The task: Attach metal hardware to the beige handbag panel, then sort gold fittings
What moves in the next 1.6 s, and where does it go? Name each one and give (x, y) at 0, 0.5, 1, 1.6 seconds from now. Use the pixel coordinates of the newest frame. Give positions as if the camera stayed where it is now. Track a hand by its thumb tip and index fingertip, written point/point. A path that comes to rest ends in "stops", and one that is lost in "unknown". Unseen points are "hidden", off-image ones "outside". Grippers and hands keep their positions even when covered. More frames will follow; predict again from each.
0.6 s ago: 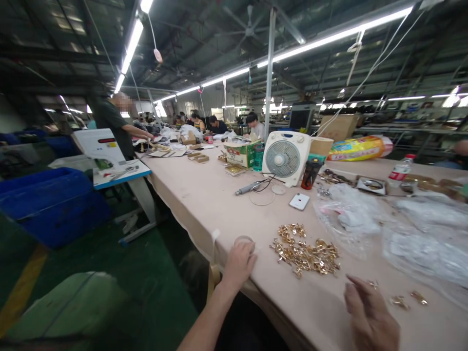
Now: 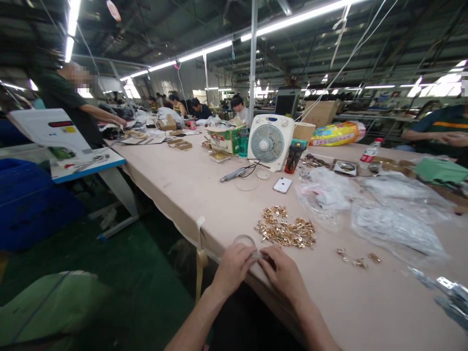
thin tape roll: (244, 247) (245, 246) (244, 236) (237, 226)
left hand: (255, 259)/(259, 252) (262, 257)/(264, 260) (256, 243)/(260, 244) (282, 241)/(284, 239)
right hand: (262, 260)/(259, 256) (266, 260)/(262, 260) (270, 262)/(265, 264) (334, 253)/(332, 254)

